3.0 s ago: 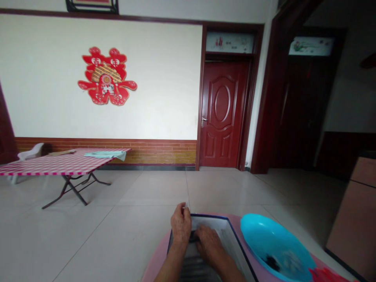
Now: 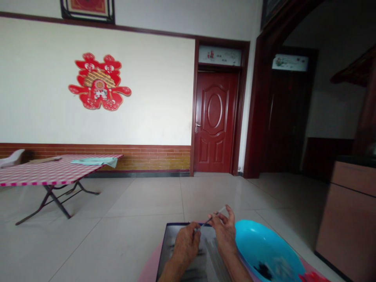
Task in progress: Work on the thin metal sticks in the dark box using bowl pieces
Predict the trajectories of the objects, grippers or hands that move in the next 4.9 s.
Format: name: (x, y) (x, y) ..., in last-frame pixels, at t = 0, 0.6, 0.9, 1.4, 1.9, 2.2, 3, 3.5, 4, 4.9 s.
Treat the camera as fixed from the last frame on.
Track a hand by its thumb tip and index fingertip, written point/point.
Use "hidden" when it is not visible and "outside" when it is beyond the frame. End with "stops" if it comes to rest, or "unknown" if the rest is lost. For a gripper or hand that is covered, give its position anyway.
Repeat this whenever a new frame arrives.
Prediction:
thin pen refill: (212, 218) (203, 220) (199, 221) hidden hidden hidden hidden hidden hidden hidden
small black pen piece: hidden hidden hidden hidden hidden hidden hidden (221, 226) (203, 223) (202, 225)
left hand: (198, 232)/(201, 229) (194, 225)/(197, 220) (194, 225)/(197, 223) (194, 226)/(197, 225) (194, 224)/(195, 221) (195, 225)/(197, 219) (195, 226)/(198, 221) (197, 225)/(199, 220) (196, 227)/(201, 223) (197, 230)/(200, 228)
right hand: (214, 211)/(226, 205) (211, 212)/(212, 212) (202, 218)/(201, 220) (202, 222)/(198, 225) (207, 215)/(201, 213) (223, 209)/(216, 207) (275, 267)/(262, 263) (225, 229)/(223, 228) (205, 226)/(202, 223) (205, 228)/(202, 226)

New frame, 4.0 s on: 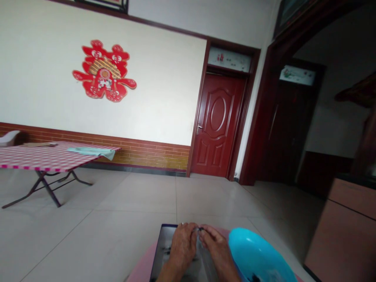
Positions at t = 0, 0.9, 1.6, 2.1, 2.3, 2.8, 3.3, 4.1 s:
clear pen barrel: (196, 230) (195, 231) (199, 235) (199, 236) stops
small black pen piece: (200, 228) (199, 231) (202, 234) (203, 237) hidden hidden hidden hidden
left hand: (192, 231)/(198, 227) (193, 234)/(196, 232) (196, 238)/(201, 240) (197, 240)/(201, 241) (195, 237)/(199, 237) (195, 238)/(199, 237) (196, 240)/(200, 239) (198, 241)/(202, 248)
right hand: (202, 231)/(199, 228) (202, 234)/(199, 231) (205, 231)/(201, 241) (206, 232)/(201, 241) (204, 234)/(200, 237) (205, 232)/(201, 240) (204, 235)/(200, 240) (204, 233)/(203, 248)

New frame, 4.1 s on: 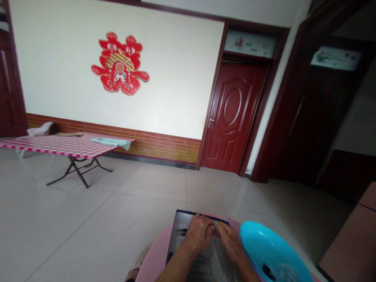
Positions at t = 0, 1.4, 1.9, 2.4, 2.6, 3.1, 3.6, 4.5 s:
clear pen barrel: (213, 225) (206, 214) (201, 207) (201, 210) (202, 209) (207, 216) (207, 217) (210, 220)
left hand: (211, 227)/(214, 234) (205, 213)/(206, 220) (203, 212)/(200, 203) (202, 212)/(203, 208) (202, 214)/(203, 206) (204, 220)/(207, 214) (205, 221)/(209, 215) (209, 223)/(216, 217)
right hand: (217, 221)/(216, 234) (221, 217)/(217, 228) (201, 230)/(200, 236) (208, 227)/(207, 236) (222, 211)/(218, 218) unknown

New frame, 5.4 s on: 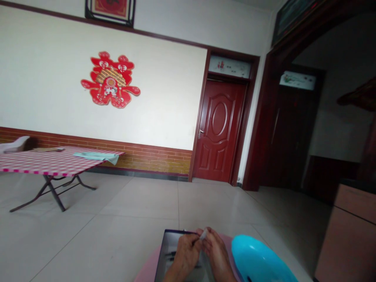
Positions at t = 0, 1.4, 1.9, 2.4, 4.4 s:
left hand: (201, 241)/(206, 247) (195, 246)/(199, 249) (195, 245)/(198, 248) unknown
right hand: (207, 230)/(204, 227) (204, 234)/(199, 237) (205, 233)/(199, 237) (217, 227)/(213, 226) (207, 259)/(204, 259)

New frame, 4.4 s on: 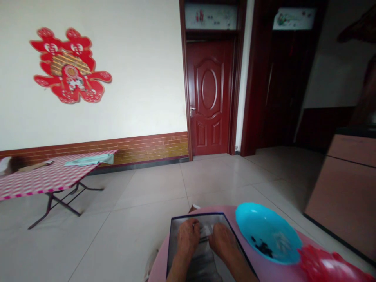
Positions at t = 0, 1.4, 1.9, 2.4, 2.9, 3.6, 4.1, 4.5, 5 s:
clear pen barrel: (201, 230) (178, 207) (188, 210) (205, 216) (208, 217) (205, 220) (205, 219) stops
thin pen refill: hidden hidden (201, 215) (222, 207) (219, 207) (213, 213) (210, 215) hidden hidden
left hand: (196, 224)/(199, 223) (181, 206)/(179, 206) (189, 212)/(188, 205) (205, 219)/(209, 216) (206, 221)/(210, 215) (207, 222)/(212, 225) (204, 223)/(205, 210) (203, 221)/(206, 219) (200, 219)/(203, 214)
right hand: (215, 233)/(213, 233) (203, 236)/(198, 238) (208, 221)/(203, 212) (223, 204)/(220, 206) (218, 206)/(215, 207) (221, 205)/(220, 203) (214, 210)/(212, 210) (212, 218)/(206, 217) (208, 219)/(201, 216)

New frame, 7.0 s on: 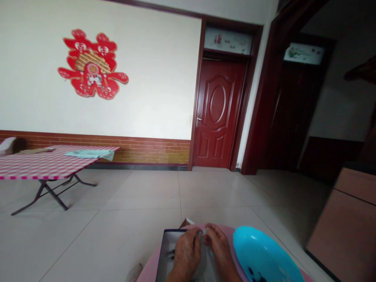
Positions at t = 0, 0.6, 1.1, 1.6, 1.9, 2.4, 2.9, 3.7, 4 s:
small black pen piece: hidden hidden hidden hidden hidden (207, 221) (205, 225) (201, 233) (200, 232)
left hand: (199, 235)/(202, 229) (196, 237)/(203, 234) (196, 233)/(199, 224) (199, 237)/(203, 232) (198, 238)/(203, 233) (198, 235)/(201, 231) (199, 236)/(203, 229) (196, 237)/(199, 236) (195, 235)/(200, 233)
right hand: (206, 228)/(204, 226) (204, 228)/(202, 226) (215, 222)/(212, 219) (270, 265)/(259, 257) (256, 267)/(251, 266) (210, 220)/(206, 223) unknown

